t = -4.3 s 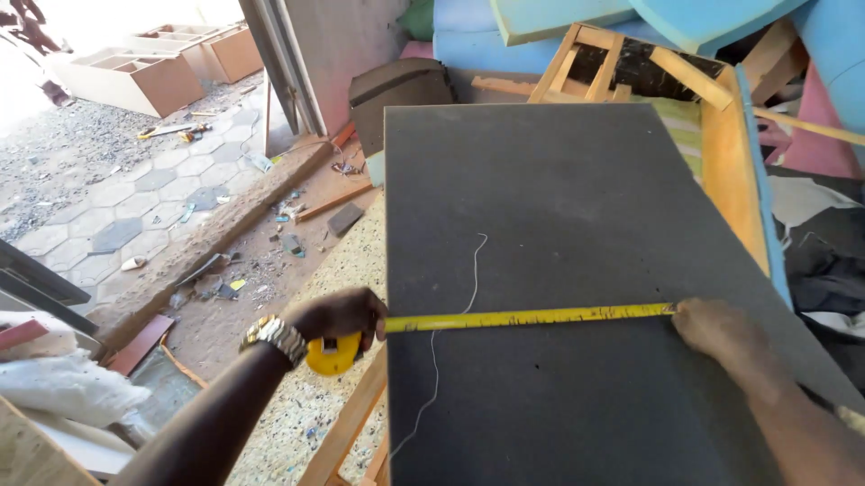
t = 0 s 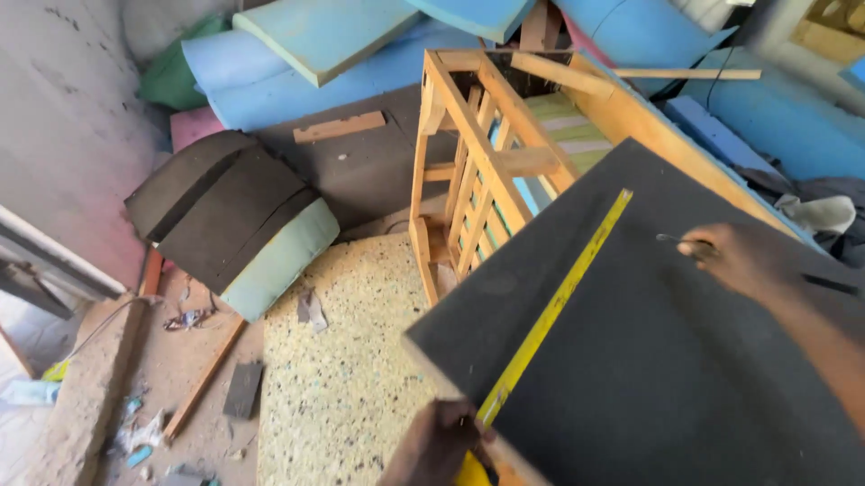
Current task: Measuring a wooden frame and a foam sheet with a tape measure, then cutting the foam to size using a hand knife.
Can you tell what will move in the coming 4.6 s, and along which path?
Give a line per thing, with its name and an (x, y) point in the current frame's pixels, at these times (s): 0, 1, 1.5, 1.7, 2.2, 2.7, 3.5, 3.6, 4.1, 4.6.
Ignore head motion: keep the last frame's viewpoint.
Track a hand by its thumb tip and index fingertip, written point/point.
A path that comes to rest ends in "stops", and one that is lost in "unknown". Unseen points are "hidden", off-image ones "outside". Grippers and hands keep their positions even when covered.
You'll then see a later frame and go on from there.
yellow tape measure: (472, 471) (477, 401) (391, 414) (388, 406) (385, 399) (408, 429) (544, 463) (562, 481) (583, 483) outside
long thin hand knife: (770, 266) (753, 217) (728, 209) hidden hidden hidden (730, 251) (747, 264) (817, 298) outside
left hand: (474, 431)/(491, 445) (475, 402)/(472, 412) (414, 348)/(422, 357) (413, 344)/(418, 353) (411, 343)/(421, 348) (430, 356)/(445, 376) (544, 480)/(547, 485) outside unknown
right hand: (677, 253)/(680, 255) (634, 208)/(630, 215) (599, 184)/(604, 199) (597, 186)/(598, 197) (593, 183)/(606, 198) (611, 197)/(620, 209) (703, 254)/(697, 267) (723, 264)/(716, 279) (788, 298)/(798, 307) outside

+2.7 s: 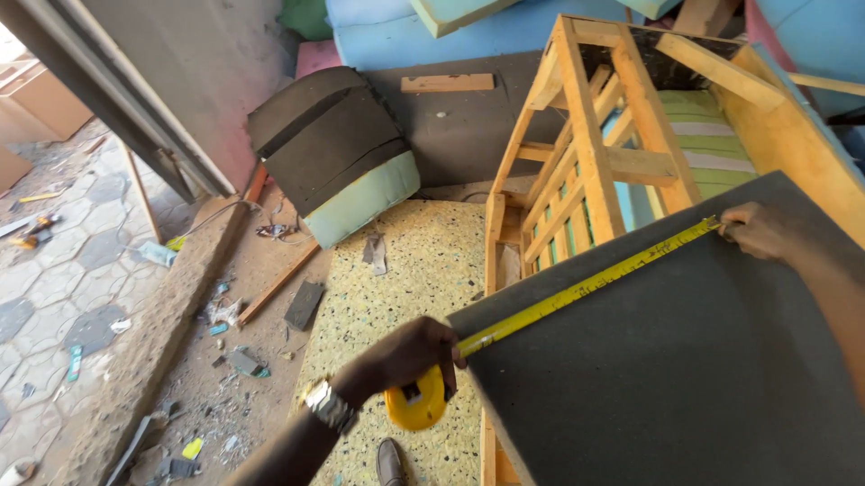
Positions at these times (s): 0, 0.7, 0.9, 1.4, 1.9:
yellow tape measure: (416, 400) (539, 485) outside outside outside
left hand: (452, 344)/(461, 369) outside outside unknown
right hand: (724, 230)/(731, 246) (825, 332)/(809, 344) (849, 354)/(831, 367) outside outside

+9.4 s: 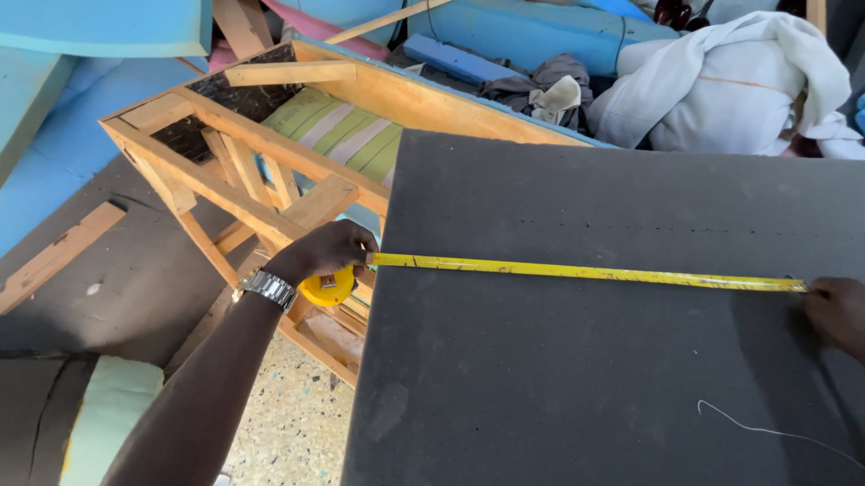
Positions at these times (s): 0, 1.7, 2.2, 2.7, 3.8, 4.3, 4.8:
yellow tape measure: (327, 285) (300, 399) outside hidden (339, 204) (329, 202) (329, 202)
long thin hand knife: hidden hidden hidden hidden hidden (655, 360) (749, 323)
left hand: (366, 260)/(369, 266) (369, 367)/(350, 379) outside unknown
right hand: (806, 295)/(801, 305) outside/(857, 401) outside unknown

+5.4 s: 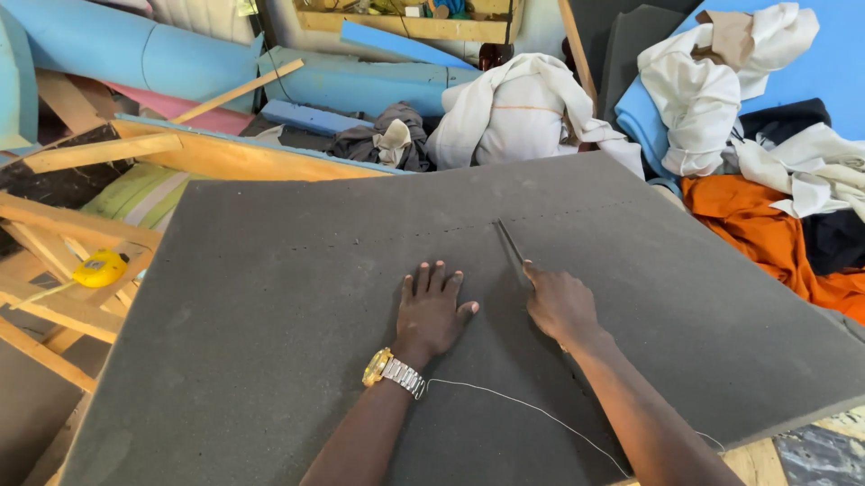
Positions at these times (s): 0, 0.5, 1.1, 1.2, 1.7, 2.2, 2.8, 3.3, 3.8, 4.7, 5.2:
long thin hand knife: (520, 259) (509, 258) (509, 256) (510, 255) (510, 256) (522, 277) (557, 338) (581, 390) (604, 440) outside outside
left hand: (478, 301)/(456, 276) (477, 301)/(458, 276) (476, 302)/(457, 277) (477, 301)/(457, 277) (477, 301)/(458, 277) (477, 302)/(459, 278) (476, 298)/(459, 276) (475, 302)/(459, 274) (474, 302)/(457, 272) outside/(606, 433) outside
right hand: (541, 294)/(527, 271) (530, 287)/(516, 268) (531, 288)/(518, 270) (532, 286)/(518, 268) (533, 285)/(519, 274) (542, 301)/(524, 289) (584, 372)/(562, 348) (611, 441)/(578, 392) outside/(602, 439) outside outside

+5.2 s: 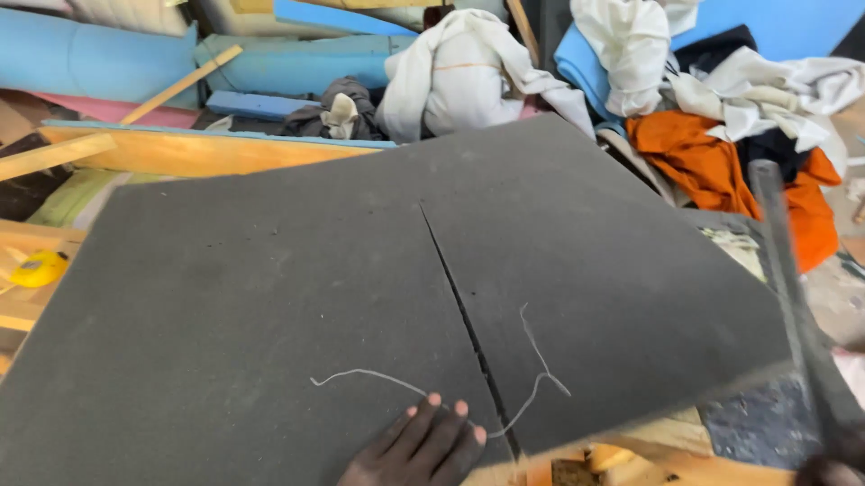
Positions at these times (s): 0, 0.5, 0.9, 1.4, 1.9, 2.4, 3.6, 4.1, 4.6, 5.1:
long thin hand knife: (797, 317) (454, 262) (152, 233) (84, 249) (52, 253) (68, 256) (175, 248) (271, 238) (326, 228) (361, 228)
left hand: (480, 460)/(474, 426) outside/(135, 467) (60, 306)/(28, 298) (52, 261)/(74, 281) (47, 260)/(85, 281) (45, 260)/(85, 285) (33, 267)/(66, 267) (45, 274)/(69, 266) (47, 276)/(74, 271) (89, 287)/(110, 280)
right hand: (783, 420)/(776, 480) (513, 278)/(503, 268) (223, 228)/(193, 225) (147, 238)/(107, 240) (120, 239)/(86, 246) (134, 241)/(99, 254) (230, 237)/(185, 248) (330, 228)/(271, 233) (379, 211)/(334, 216) (396, 216)/(371, 216)

